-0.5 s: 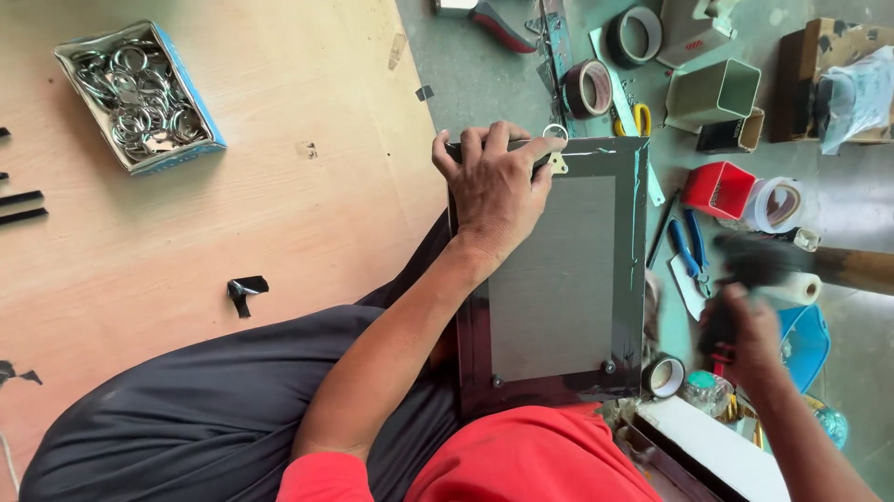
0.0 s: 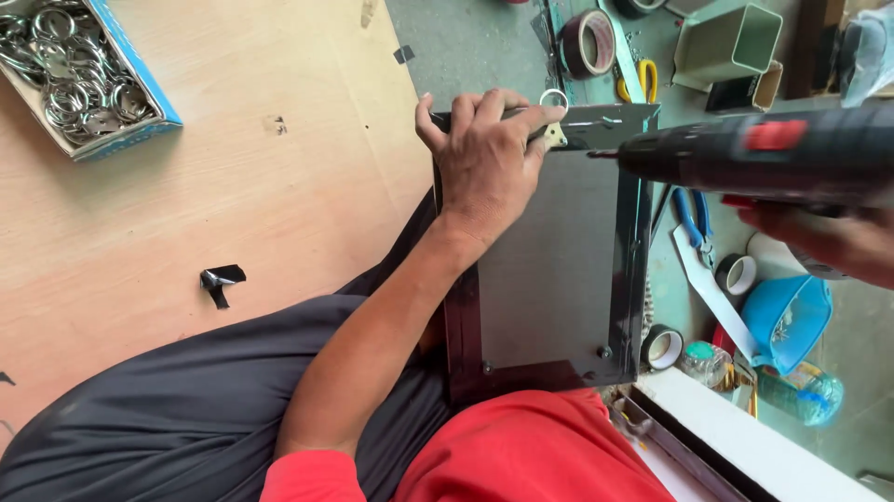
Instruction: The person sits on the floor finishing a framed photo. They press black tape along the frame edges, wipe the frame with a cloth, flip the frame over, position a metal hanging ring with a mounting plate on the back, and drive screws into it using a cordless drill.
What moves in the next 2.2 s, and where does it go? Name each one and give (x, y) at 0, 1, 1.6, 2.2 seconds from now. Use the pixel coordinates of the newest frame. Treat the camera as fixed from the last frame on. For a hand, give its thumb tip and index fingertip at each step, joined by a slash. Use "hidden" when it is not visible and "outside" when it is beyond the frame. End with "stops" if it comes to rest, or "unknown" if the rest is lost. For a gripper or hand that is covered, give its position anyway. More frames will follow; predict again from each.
black and red cordless drill: (745, 209) (736, 119) (714, 128) (706, 120)
dark rectangular photo frame: (542, 257) (533, 250) (523, 247) (536, 243)
left hand: (546, 140)/(558, 113) (533, 143)/(556, 139) (525, 138)/(539, 121) (541, 145)/(546, 119)

